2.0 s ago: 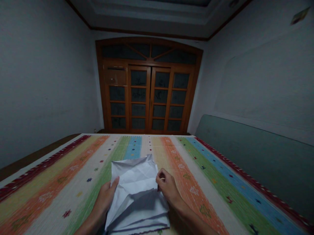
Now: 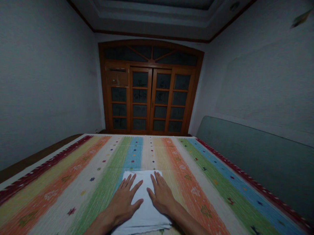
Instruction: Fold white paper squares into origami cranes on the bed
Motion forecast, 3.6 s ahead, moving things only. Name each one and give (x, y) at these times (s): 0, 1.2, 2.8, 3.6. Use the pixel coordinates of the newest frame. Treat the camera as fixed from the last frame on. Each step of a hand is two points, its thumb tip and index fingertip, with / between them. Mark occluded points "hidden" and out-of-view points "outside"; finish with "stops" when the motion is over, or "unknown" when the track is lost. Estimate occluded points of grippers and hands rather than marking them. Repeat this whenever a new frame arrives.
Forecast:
creased white paper square: (142, 196) (143, 192) (141, 187) (138, 182)
stack of white paper squares: (141, 229) (144, 205) (141, 181) (138, 183)
left hand: (141, 200)/(143, 182) (129, 192)/(124, 179) unknown
right hand: (149, 189)/(151, 176) (156, 188)/(155, 172) (151, 182)/(150, 183) (149, 189)/(149, 179)

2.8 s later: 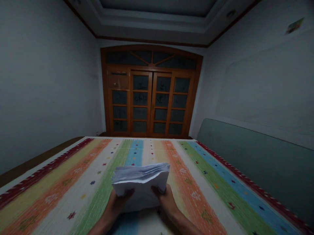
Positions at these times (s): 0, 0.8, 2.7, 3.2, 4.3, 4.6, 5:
creased white paper square: (141, 191) (138, 186) (101, 171) (101, 171) (101, 171) (100, 171) (107, 171)
stack of white paper squares: (141, 185) (138, 187) (99, 174) stops
right hand: (150, 186)/(150, 187) (149, 193)/(149, 183) (155, 200)/(147, 197) (154, 204)/(151, 198) (154, 219)/(153, 195) (155, 219)/(153, 195) (159, 210)/(156, 188)

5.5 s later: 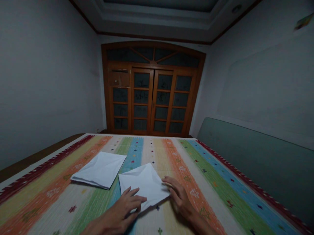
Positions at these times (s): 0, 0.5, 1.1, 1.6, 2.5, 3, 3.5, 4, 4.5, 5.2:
creased white paper square: (143, 186) (143, 186) (147, 187) (148, 192) (149, 193) (147, 194) (149, 193) stops
left hand: (138, 214)/(145, 209) (133, 204)/(132, 205) (134, 195)/(133, 183) (128, 194)/(134, 181) (144, 208)/(150, 190) (135, 213)/(140, 187) (134, 208)/(140, 199) (138, 196)/(137, 199) (136, 194)/(141, 191) (127, 193)/(136, 193)
right hand: (169, 189)/(162, 182) (169, 199)/(158, 192) (163, 192)/(166, 201) (166, 191)/(163, 178) (155, 206)/(154, 186) (159, 201)/(159, 183) (154, 218)/(150, 208) (154, 212)/(151, 212) (155, 212)/(148, 205) (155, 215)/(149, 209)

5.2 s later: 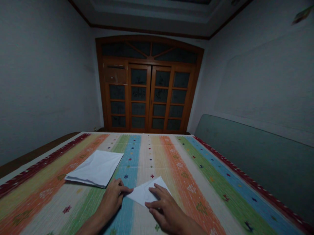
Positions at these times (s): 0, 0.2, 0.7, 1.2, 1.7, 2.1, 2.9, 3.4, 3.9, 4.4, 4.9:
left hand: (124, 191)/(133, 191) (123, 194)/(134, 192) (139, 209)/(146, 190) (139, 204)/(146, 192) (137, 190)/(140, 196) (136, 190)/(140, 185) (138, 207)/(143, 186) (140, 211)/(147, 189) (139, 210)/(146, 189) (139, 208)/(147, 196) (138, 206)/(147, 202)
right hand: (152, 212)/(146, 206) (152, 215)/(146, 204) (152, 212)/(146, 193) (154, 212)/(155, 182) (157, 200)/(155, 190) (159, 187)/(159, 174) (155, 210)/(151, 186) (147, 224)/(147, 190) (151, 220)/(147, 191) (152, 212)/(146, 196) (151, 208)/(144, 206)

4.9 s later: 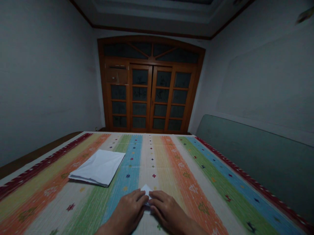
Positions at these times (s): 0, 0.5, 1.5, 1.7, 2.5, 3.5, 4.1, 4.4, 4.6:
creased white paper square: (147, 195) (150, 198) (150, 206) (151, 207) (145, 211) (146, 208) (147, 208) (147, 205) (148, 205)
left hand: (140, 205)/(149, 202) (138, 201)/(149, 192) (135, 207)/(150, 187) (136, 209)/(153, 189) (133, 204)/(145, 200) (138, 225)/(144, 193) (136, 198)/(143, 194) (136, 192)/(133, 196) (137, 191)/(131, 200)
right hand: (153, 207)/(146, 205) (151, 204)/(153, 187) (153, 207)/(145, 194) (153, 201)/(147, 196) (163, 222)/(146, 197) (159, 212)/(148, 200) (159, 197)/(153, 188) (158, 194)/(159, 193) (159, 193)/(160, 195)

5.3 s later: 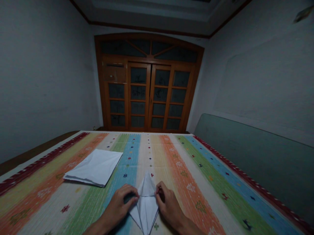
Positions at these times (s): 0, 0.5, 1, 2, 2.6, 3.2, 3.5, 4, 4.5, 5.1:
creased white paper square: (146, 204) (145, 206) (145, 209) (143, 210) (143, 213) (141, 213) (141, 211) (143, 201) (143, 203) (144, 198)
left hand: (138, 197)/(139, 200) (138, 199)/(143, 201) (137, 203)/(144, 200) (135, 200)/(138, 190) (131, 213)/(140, 214) (133, 213)/(141, 204) (135, 211)/(142, 202) (136, 210)/(139, 208) (137, 219)/(143, 205) (132, 203)/(141, 201)
right hand: (156, 193)/(156, 195) (156, 195)/(153, 189) (156, 197)/(151, 190) (154, 204)/(148, 191) (153, 212)/(144, 213) (150, 224)/(141, 217) outside/(141, 215) (156, 216)/(146, 208) (153, 213)/(146, 204) (152, 216)/(146, 204)

